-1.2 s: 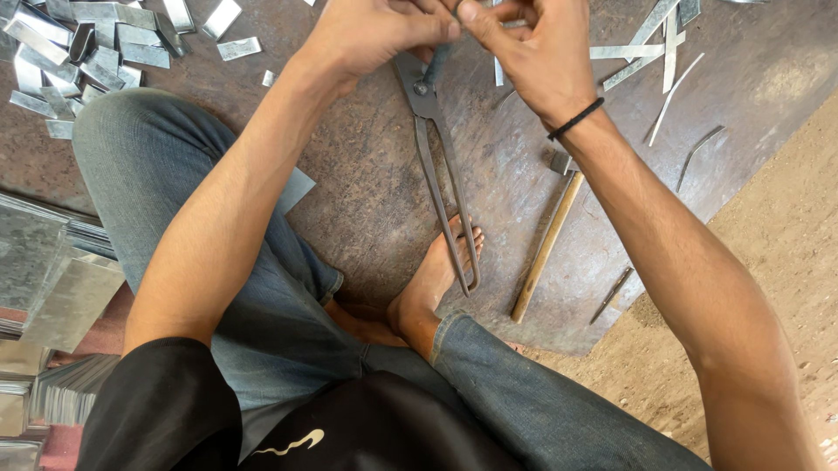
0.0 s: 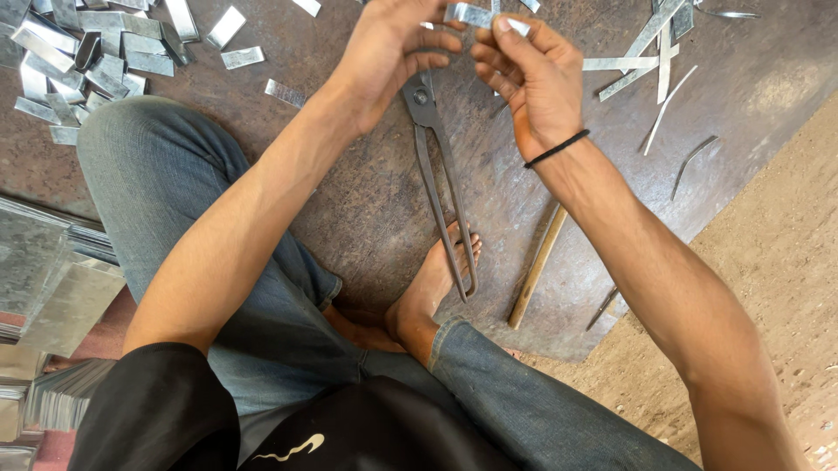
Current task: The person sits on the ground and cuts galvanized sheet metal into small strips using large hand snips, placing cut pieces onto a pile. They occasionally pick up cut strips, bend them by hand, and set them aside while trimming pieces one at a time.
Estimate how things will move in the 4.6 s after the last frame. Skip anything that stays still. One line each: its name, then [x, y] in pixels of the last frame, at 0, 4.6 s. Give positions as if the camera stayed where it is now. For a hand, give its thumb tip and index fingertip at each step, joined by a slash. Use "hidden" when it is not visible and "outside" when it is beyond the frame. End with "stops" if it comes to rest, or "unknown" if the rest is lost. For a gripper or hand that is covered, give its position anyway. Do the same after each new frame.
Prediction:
right hand: [503, 28]/[495, 24] [447, 98]/[456, 64]

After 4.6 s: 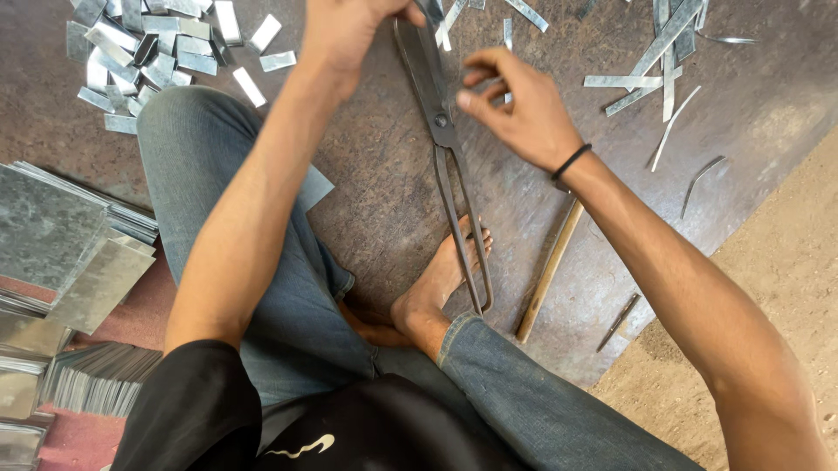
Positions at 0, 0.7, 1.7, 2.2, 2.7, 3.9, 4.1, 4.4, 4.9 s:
small galvanized metal strip: hidden [470, 35] [456, 46] hidden hidden hidden hidden hidden hidden
right hand: [461, 105]/[471, 76] [483, 44]/[480, 40] [477, 50]/[465, 38] [459, 53]/[448, 46] [463, 62]/[453, 59] [445, 60]/outside [439, 64]/outside [440, 63]/outside [452, 16]/outside

